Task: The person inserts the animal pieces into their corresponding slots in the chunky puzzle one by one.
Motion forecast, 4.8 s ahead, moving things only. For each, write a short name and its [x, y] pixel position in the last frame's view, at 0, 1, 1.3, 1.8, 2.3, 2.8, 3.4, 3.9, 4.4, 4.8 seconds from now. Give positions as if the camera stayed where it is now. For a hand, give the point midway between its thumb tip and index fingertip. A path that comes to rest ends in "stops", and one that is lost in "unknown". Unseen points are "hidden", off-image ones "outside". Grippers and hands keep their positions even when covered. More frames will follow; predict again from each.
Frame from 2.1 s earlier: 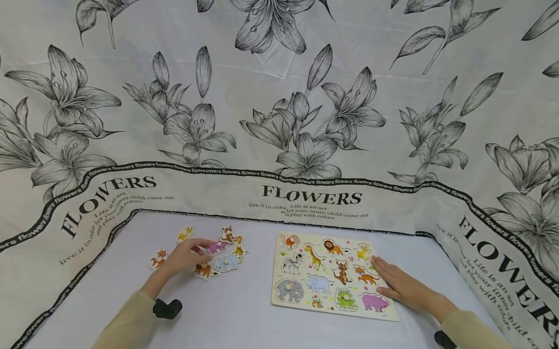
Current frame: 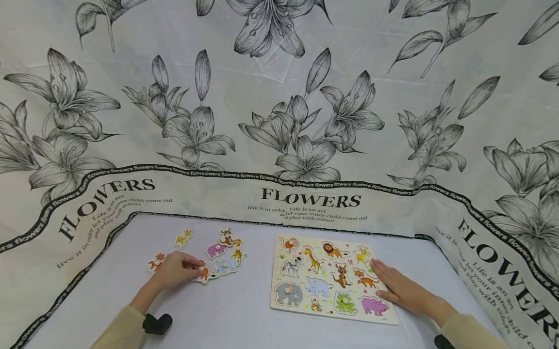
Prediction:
lion puzzle piece: [203, 272] [225, 263] [242, 261] [265, 261] [287, 255] [302, 249] [315, 247] [323, 247] [327, 248] [330, 249]
left hand: [213, 268] [235, 259] [250, 258] [273, 256] [293, 250] [310, 246] [322, 243] [330, 243] [336, 245] [338, 245]

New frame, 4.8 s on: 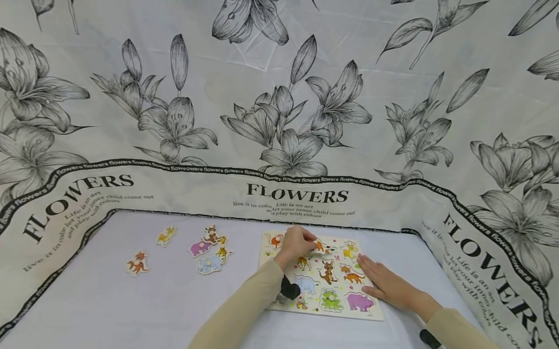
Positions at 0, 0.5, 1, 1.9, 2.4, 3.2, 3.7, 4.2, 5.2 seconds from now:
left hand: [325, 242] [330, 242] [329, 243] [330, 243] [330, 244] [330, 246] [324, 243] [311, 241] [277, 236]

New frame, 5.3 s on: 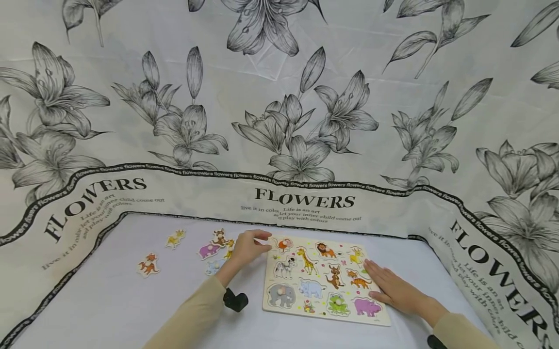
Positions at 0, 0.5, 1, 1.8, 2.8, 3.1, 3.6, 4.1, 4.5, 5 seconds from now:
left hand: [280, 240] [262, 240] [238, 239] [209, 245] [169, 246] [161, 251] [156, 260] stops

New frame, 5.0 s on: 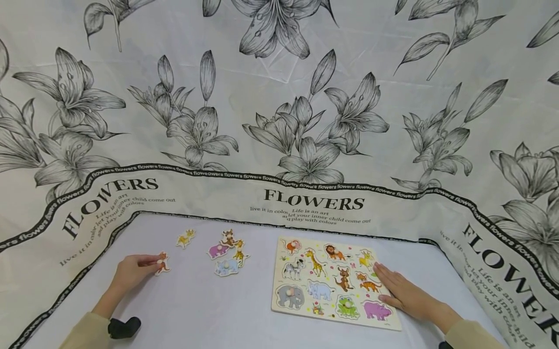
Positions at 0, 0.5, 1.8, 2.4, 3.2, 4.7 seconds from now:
orange fox puzzle piece: [162, 263] [162, 262] [171, 264] [185, 265] [210, 264] [265, 264]
left hand: [169, 262] [170, 262] [180, 263] [193, 263] [217, 261] [272, 262]

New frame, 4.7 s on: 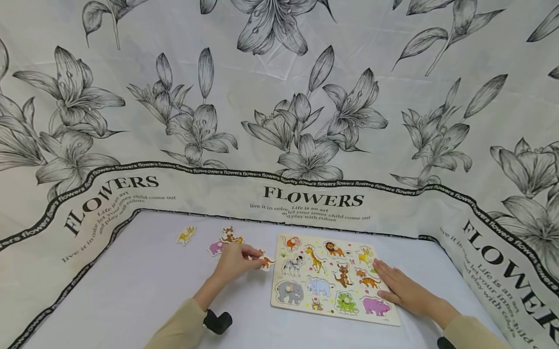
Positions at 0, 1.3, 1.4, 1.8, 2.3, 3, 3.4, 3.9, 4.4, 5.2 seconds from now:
orange fox puzzle piece: [265, 261] [304, 265] [307, 265] [319, 269] [333, 272] [344, 273] [351, 274] [359, 276] [366, 280] [372, 282]
left hand: [272, 259] [312, 262] [314, 263] [325, 265] [338, 266] [349, 269] [358, 270] [365, 271] [370, 274] [376, 277]

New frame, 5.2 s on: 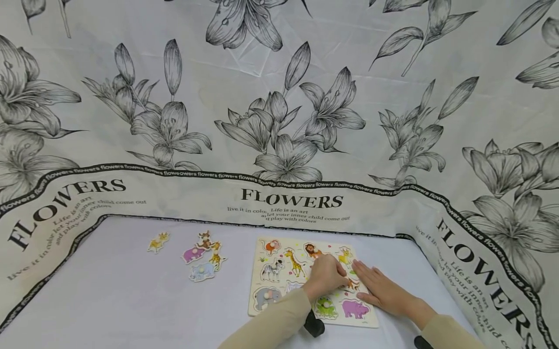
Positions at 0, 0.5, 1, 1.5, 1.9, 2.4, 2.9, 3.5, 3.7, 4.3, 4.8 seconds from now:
left hand: [356, 279] [356, 280] [357, 280] [357, 280] [356, 281] [356, 279] [355, 281] [341, 271] [333, 266] [302, 249] [277, 243]

